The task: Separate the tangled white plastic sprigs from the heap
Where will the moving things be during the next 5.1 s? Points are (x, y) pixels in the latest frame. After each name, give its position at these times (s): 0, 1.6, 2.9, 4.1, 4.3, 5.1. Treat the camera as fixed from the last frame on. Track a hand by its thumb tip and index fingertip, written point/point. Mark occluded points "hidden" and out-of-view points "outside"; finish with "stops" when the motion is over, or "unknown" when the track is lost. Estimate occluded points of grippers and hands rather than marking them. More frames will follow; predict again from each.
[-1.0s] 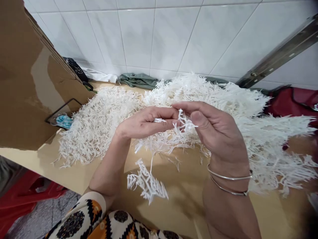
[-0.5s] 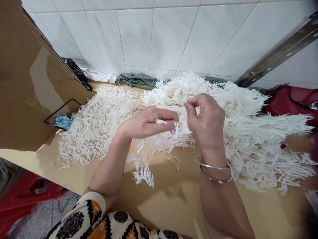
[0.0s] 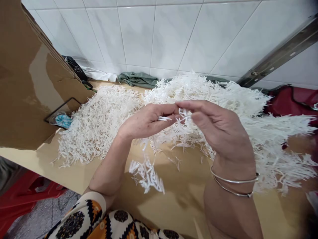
white plastic branching sprig: (155, 141) (159, 140) (162, 144) (168, 139) (163, 135) (161, 123)
left hand: (180, 118)/(177, 125) (189, 118)/(187, 122) (192, 130)/(189, 135) (194, 120)/(193, 122) (191, 113)/(189, 113) (168, 88)/(173, 92)

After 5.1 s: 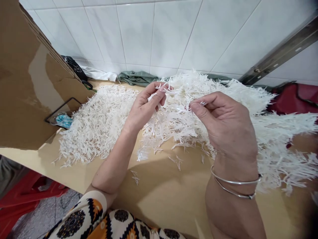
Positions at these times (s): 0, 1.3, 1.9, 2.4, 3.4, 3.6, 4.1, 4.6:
white plastic branching sprig: (161, 123) (161, 131) (168, 133) (161, 132) (164, 131) (164, 129) (169, 126) (168, 126)
left hand: (168, 87)/(173, 91) (190, 102)/(175, 108) (196, 107)/(184, 112) (180, 90)/(171, 102) (172, 85)/(172, 96) (171, 84)/(169, 95) (194, 104)/(182, 104) (188, 101)/(181, 103)
right hand: (190, 105)/(192, 106) (184, 106)/(186, 105) (187, 104)/(193, 104) (187, 104)/(196, 84) (179, 106)/(179, 98) (186, 103)/(193, 102) (191, 99)/(203, 99) (188, 106)/(199, 102)

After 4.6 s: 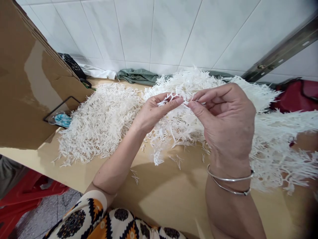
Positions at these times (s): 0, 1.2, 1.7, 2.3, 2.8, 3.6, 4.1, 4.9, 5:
white plastic branching sprig: (168, 125) (171, 127) (172, 128) (174, 128) (170, 126) (183, 126) (174, 123) (186, 129) (182, 128)
left hand: (189, 99)/(181, 101) (198, 104)/(182, 108) (199, 109)/(182, 112) (197, 111)/(182, 114) (193, 104)/(180, 106) (203, 106)/(190, 109) (191, 98)/(181, 102) (205, 114)/(187, 117) (203, 111)/(185, 114)
right hand: (189, 104)/(201, 101) (203, 94)/(194, 93) (189, 105)/(188, 103) (190, 109)/(191, 105) (203, 93)/(196, 89) (197, 101)/(199, 98) (192, 107)/(195, 101) unknown

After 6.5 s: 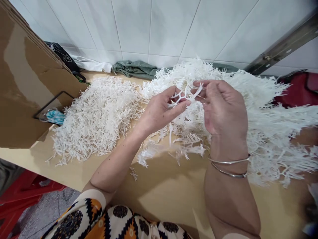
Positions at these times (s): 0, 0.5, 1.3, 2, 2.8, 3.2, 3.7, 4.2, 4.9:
white plastic branching sprig: (173, 123) (174, 124) (177, 121) (179, 125) (176, 121) (182, 126) (180, 125) stops
left hand: (197, 102)/(182, 106) (200, 103)/(187, 106) (200, 98)/(184, 101) (201, 104)/(185, 108) (195, 96)/(188, 100) (197, 98)/(189, 101) (196, 99)/(187, 101) (193, 96)/(185, 95) (195, 104)/(189, 102)
right hand: (211, 81)/(202, 85) (198, 94)/(200, 98) (193, 101)/(195, 97) (199, 105)/(198, 103) (209, 91)/(204, 79) (200, 100)/(200, 89) (201, 95)/(195, 94) (201, 95)/(195, 91) (197, 91)/(199, 96)

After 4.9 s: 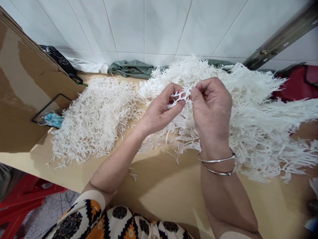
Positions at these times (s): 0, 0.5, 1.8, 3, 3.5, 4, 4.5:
white plastic branching sprig: (175, 122) (174, 119) (172, 118) (172, 119) (181, 116) (169, 112) (173, 107)
left hand: (189, 102)/(183, 100) (188, 97)/(181, 95) (185, 92)/(181, 90) (183, 91)/(179, 90) (181, 83)/(180, 86) (169, 76)/(174, 84) (156, 68)/(170, 81)
right hand: (191, 88)/(193, 93) (193, 87)/(187, 90) (183, 99)/(185, 90) (190, 96)/(188, 98) (192, 98)/(189, 92) (203, 87)/(191, 89) (195, 98)/(192, 96)

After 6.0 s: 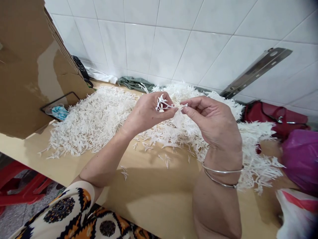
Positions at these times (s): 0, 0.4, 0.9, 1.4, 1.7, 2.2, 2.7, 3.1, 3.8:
white plastic branching sprig: (171, 119) (175, 123) (168, 117) (163, 119) (166, 117) (167, 121) (165, 122) (162, 123) (157, 124)
left hand: (177, 109)/(170, 112) (181, 112)/(168, 115) (178, 100)/(163, 103) (177, 100)/(166, 104) (183, 102)/(173, 105) (181, 109)/(170, 112) (178, 106)/(168, 111) (178, 108)/(168, 112) (176, 105)/(165, 110)
right hand: (183, 109)/(181, 104) (191, 107)/(186, 100) (196, 102)/(189, 93) (184, 105)/(182, 104) (183, 101)/(181, 107) (183, 101)/(180, 107) (192, 99)/(185, 98) (180, 103)/(178, 106) (187, 100)/(180, 96)

